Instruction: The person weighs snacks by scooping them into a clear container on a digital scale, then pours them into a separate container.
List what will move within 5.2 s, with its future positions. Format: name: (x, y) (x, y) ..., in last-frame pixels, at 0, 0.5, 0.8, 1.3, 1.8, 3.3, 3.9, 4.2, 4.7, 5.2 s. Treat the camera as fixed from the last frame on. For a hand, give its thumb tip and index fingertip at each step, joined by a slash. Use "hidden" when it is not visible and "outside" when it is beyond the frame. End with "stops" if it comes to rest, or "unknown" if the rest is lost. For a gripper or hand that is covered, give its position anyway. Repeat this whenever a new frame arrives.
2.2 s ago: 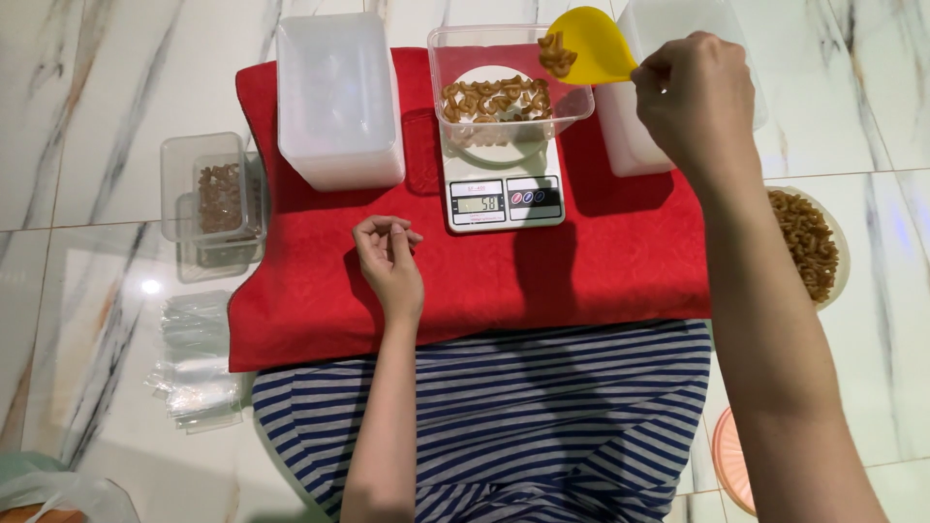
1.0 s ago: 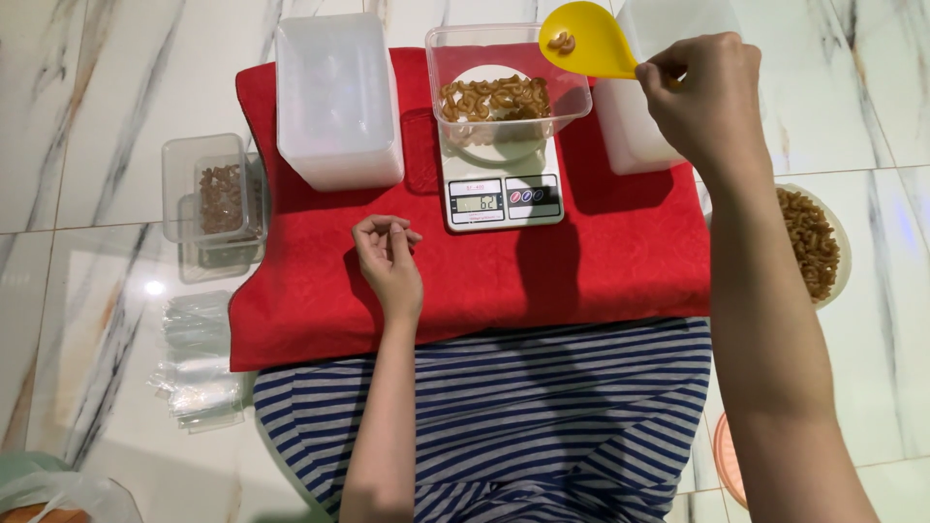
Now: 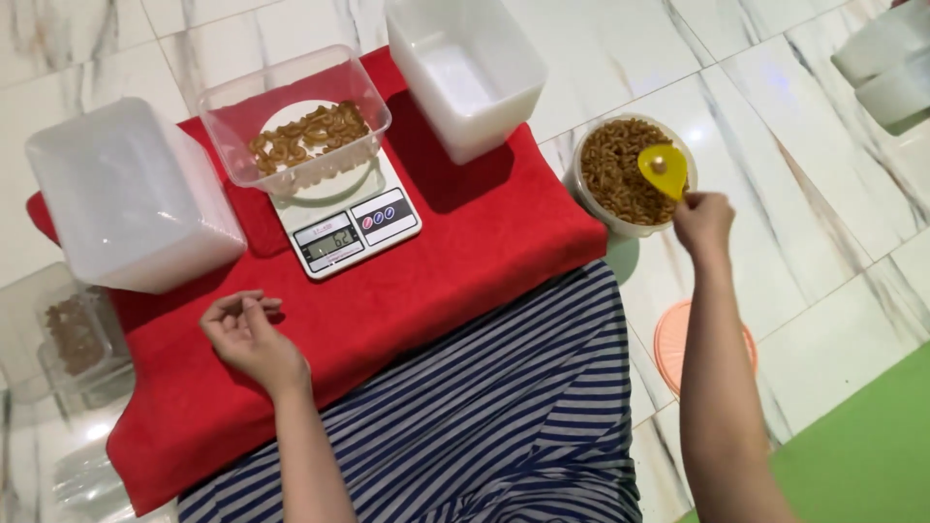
yellow plastic scoop: (664, 171) (640, 177) (634, 189) stops
clear plastic container with snacks: (298, 125) (298, 125) (298, 125) (301, 126) (360, 257) (362, 291) (371, 286) stops
clear rectangular lid: hidden hidden hidden hidden hidden (406, 196) (360, 285) (366, 283) stops
left hand: (247, 299)/(235, 300) (247, 300)/(233, 300) (245, 297)/(235, 297) (239, 298)/(234, 297) (230, 297)/(230, 290) (312, 336)/(323, 322) (285, 318)/(267, 309) (320, 318)/(304, 314) (288, 298)/(302, 313) (289, 302)/(304, 314)
right hand: (680, 203)/(680, 200) (606, 181)/(616, 167) (387, 187)/(374, 132) (358, 155)/(362, 139) (425, 284)/(425, 282) (485, 191)/(457, 191) (445, 259)/(451, 251) (447, 257)/(443, 237) (421, 224)/(434, 223) (422, 229)/(430, 220)

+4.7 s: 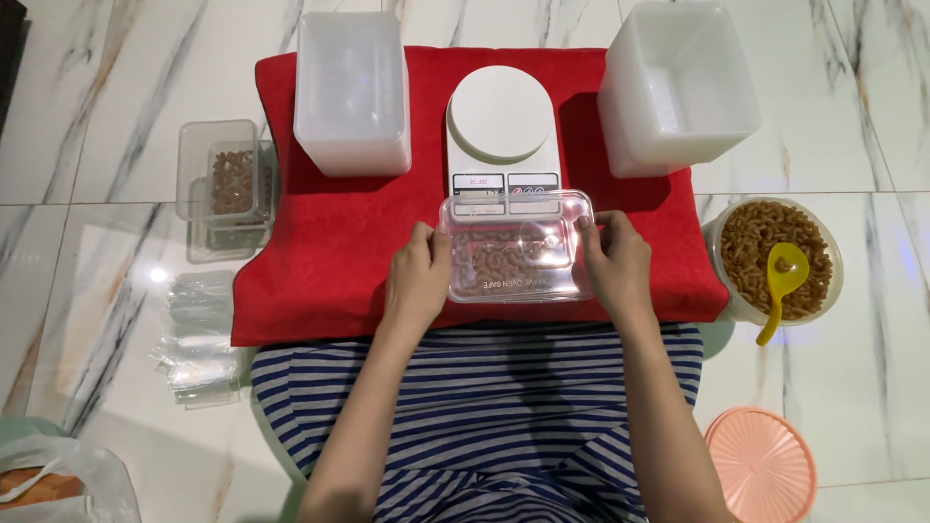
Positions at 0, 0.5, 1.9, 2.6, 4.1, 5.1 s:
clear plastic container with snacks: (517, 250) (517, 251) (517, 254) (252, 211) (192, 150) (192, 150)
clear rectangular lid: (517, 245) (517, 247) (517, 251) (245, 206) (187, 146) (187, 146)
left hand: (441, 231)/(440, 249) (444, 234)/(442, 251) (444, 230)/(450, 261) (175, 278)/(204, 284) (247, 180)/(243, 181) (400, 201)/(399, 192)
right hand: (578, 219)/(585, 223) (579, 223)/(584, 219) (577, 227)/(581, 225) (572, 227)/(551, 236) (546, 241)/(538, 247) (653, 128)/(659, 137)

